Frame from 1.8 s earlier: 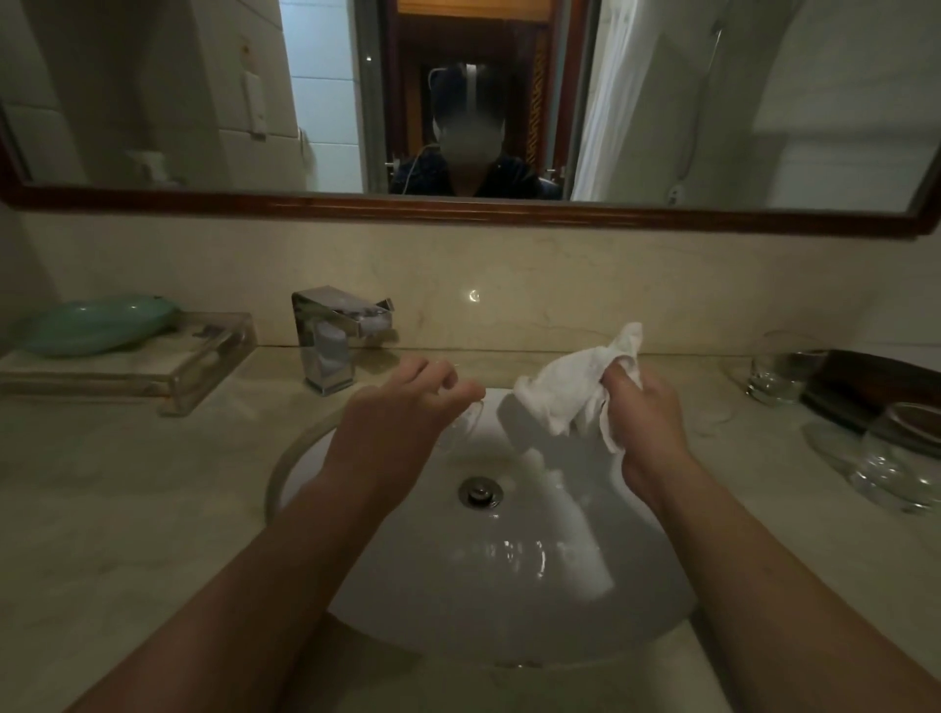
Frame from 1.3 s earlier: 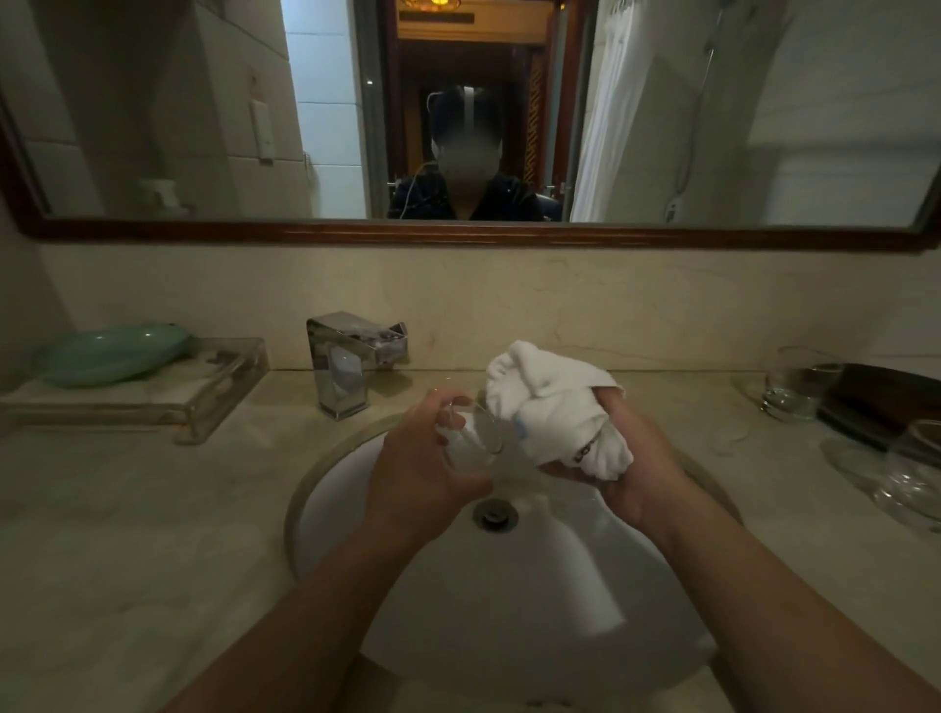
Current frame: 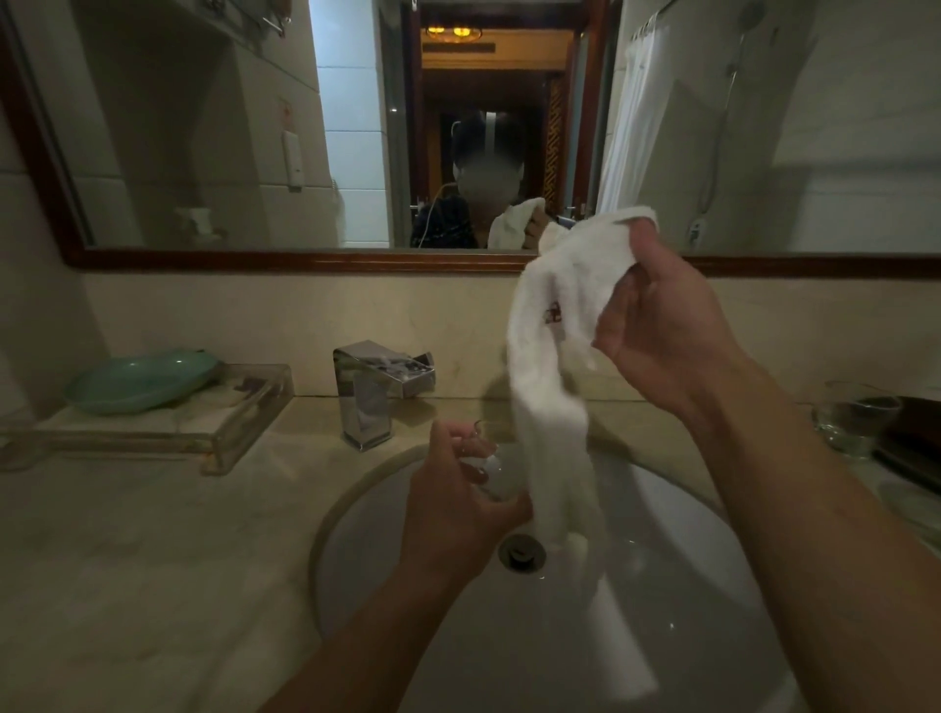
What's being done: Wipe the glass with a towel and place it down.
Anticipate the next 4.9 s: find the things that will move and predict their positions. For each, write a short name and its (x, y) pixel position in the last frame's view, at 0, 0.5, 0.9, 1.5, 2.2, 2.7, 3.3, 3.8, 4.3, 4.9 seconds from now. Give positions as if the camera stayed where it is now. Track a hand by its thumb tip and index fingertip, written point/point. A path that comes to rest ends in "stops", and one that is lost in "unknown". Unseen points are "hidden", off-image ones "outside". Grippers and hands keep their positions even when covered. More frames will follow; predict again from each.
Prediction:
white towel: (559, 345) (509, 446) (521, 485) (491, 478) (467, 436) (499, 436) (512, 443) (495, 455) (515, 458) (496, 462)
small clear drinking glass: (493, 463) hidden hidden hidden hidden hidden (468, 451) hidden hidden hidden
left hand: (550, 503)/(488, 444) (510, 443)/(493, 415) (491, 483)/(507, 473) (477, 476)/(480, 475) (531, 446)/(514, 436) (513, 503)/(520, 449) (504, 439)/(487, 412) (444, 404)/(470, 413) (440, 416)/(460, 419) (427, 408)/(453, 422)
right hand: (634, 229)/(572, 239) (515, 380)/(503, 389) (505, 344)/(497, 388) (534, 479)/(460, 457) (475, 517)/(471, 498) (517, 501)/(502, 478) (497, 448)/(480, 420) (495, 473)/(481, 464) (491, 460)/(466, 428) (485, 476)/(473, 460)

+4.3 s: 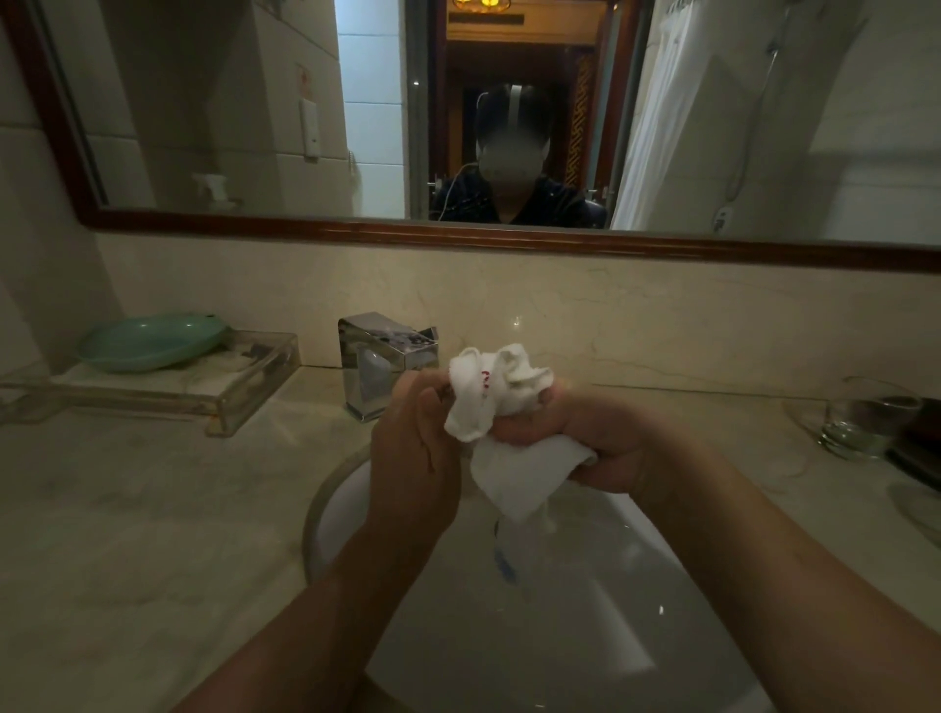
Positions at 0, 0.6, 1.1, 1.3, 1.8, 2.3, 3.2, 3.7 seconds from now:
white towel: (512, 434) (492, 437) (510, 421) (497, 418) (522, 424) (549, 445) (539, 425) (537, 454)
small clear drinking glass: hidden hidden hidden (468, 449) (465, 437) (496, 459) (491, 444) (498, 456)
left hand: (439, 389)/(459, 393) (427, 380)/(454, 397) (453, 383)/(477, 382) (467, 395)/(499, 427) (468, 387)/(475, 377) (514, 407)/(539, 430) (503, 467)/(495, 393) (552, 461)/(546, 447)
right hand: (487, 434)/(464, 401) (480, 451)/(470, 434) (497, 426)/(476, 410) (505, 468)/(497, 453) (505, 394)/(487, 385) (531, 446)/(526, 450) (528, 403)/(498, 392) (515, 452)/(509, 460)

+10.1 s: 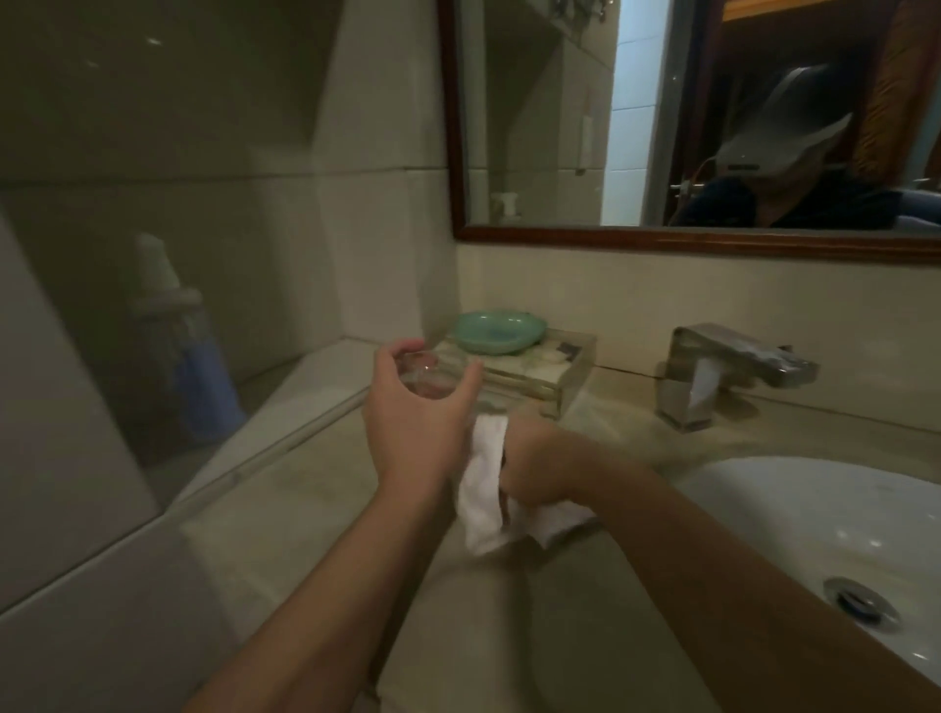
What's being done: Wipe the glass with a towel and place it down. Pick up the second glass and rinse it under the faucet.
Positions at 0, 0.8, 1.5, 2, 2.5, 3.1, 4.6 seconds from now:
small clear drinking glass: (431, 378) (344, 363) (346, 331) (348, 326) (345, 323) (355, 329) (355, 329)
left hand: (479, 361)/(430, 344) (370, 349)/(331, 335) (374, 319)/(334, 311) (369, 333)/(322, 325) (353, 330)/(321, 324) (519, 341)/(528, 342) outside
right hand: (507, 459)/(476, 432) (356, 404)/(354, 387) (366, 413)/(373, 413) (369, 414)/(375, 412) (370, 415)/(370, 414) (491, 416)/(476, 416) outside

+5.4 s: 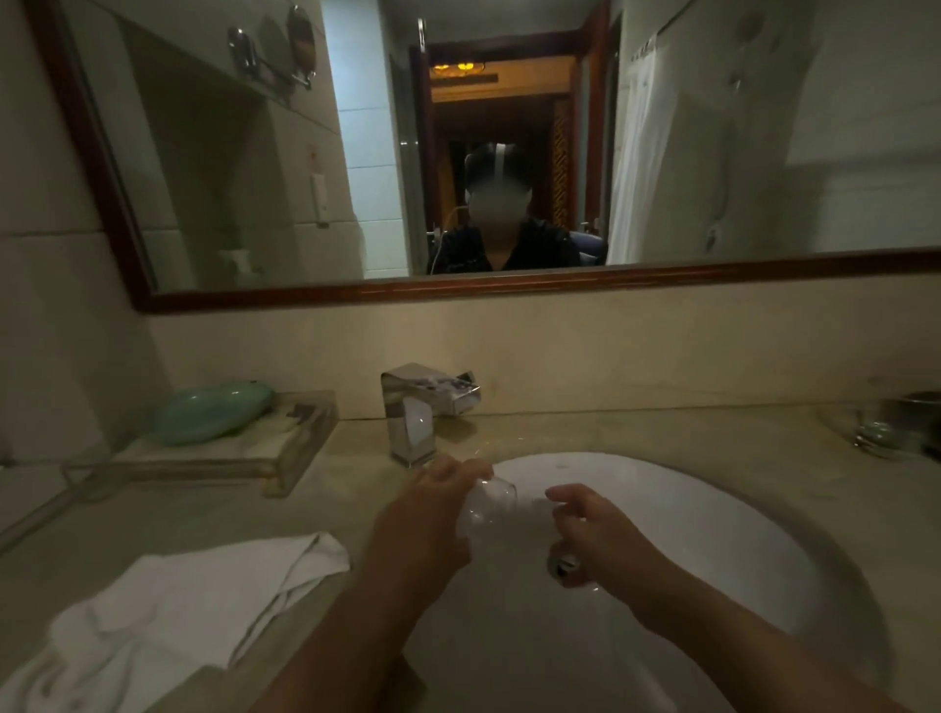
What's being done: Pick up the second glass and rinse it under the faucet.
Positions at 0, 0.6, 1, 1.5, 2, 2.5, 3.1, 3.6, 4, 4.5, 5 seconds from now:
small clear drinking glass: (487, 507) (484, 491) (461, 477) (464, 477) (468, 486) (472, 492) (473, 494) (504, 527) (513, 525) stops
left hand: (475, 534)/(496, 462) (495, 538)/(477, 478) (490, 515)/(465, 481) (497, 512)/(468, 471) (502, 519)/(477, 506) (494, 527)/(477, 508) (493, 533)/(478, 517) (504, 571)/(502, 507) (524, 577)/(507, 517) (521, 590)/(530, 528) (532, 588)/(525, 512)
right hand: (558, 509)/(543, 496) (538, 484)/(524, 476) (472, 398)/(462, 377) (471, 380)/(465, 381) (498, 504)/(444, 492) (485, 512)/(473, 525) (512, 456)/(470, 395) (551, 557)/(491, 539) (530, 574)/(498, 568) (522, 563)/(508, 567) (507, 557)/(498, 554)

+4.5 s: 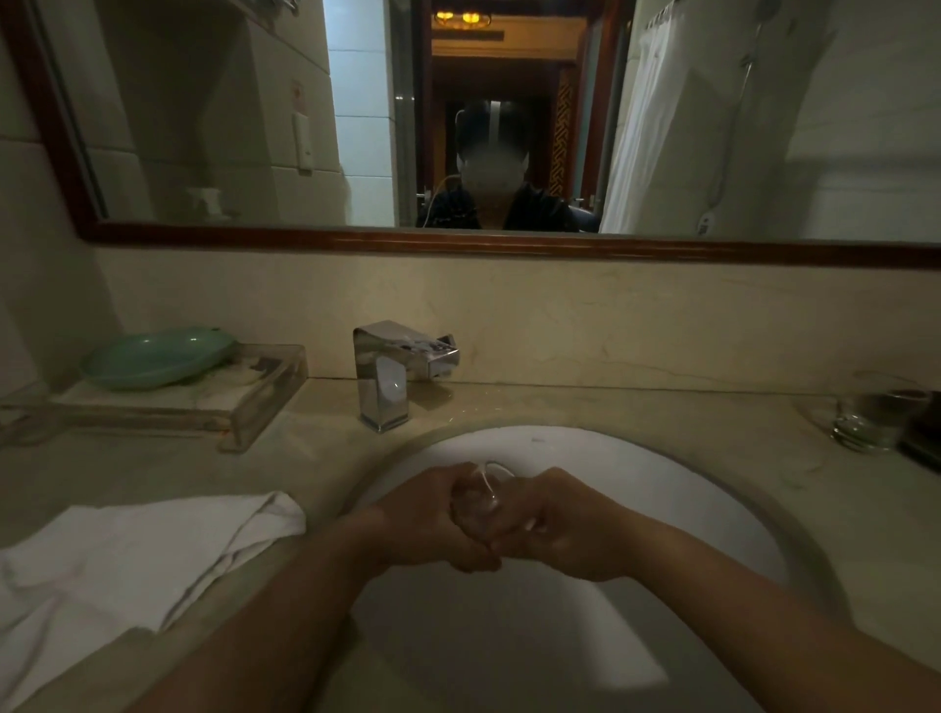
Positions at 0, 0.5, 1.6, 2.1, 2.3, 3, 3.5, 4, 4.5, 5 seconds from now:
small clear drinking glass: (485, 501) (488, 499) (481, 499) (481, 483) (484, 490) (473, 482) (477, 494) (472, 468) (480, 497) (466, 483)
left hand: (488, 562)/(501, 500) (499, 560)/(498, 483) (478, 555)/(482, 503) (496, 542)/(485, 475) (483, 558)/(484, 507) (459, 541)/(469, 478) (471, 567)/(489, 520) (460, 515)/(476, 449) (462, 570)/(490, 523) (470, 539)/(473, 491)
right hand: (491, 535)/(476, 539) (475, 528)/(466, 525) (482, 537)/(464, 517) (463, 492)/(457, 501) (489, 527)/(475, 511) (472, 533)/(458, 515) (494, 544)/(468, 533) (517, 526)/(441, 487) (492, 536)/(453, 536) (526, 513)/(467, 482)

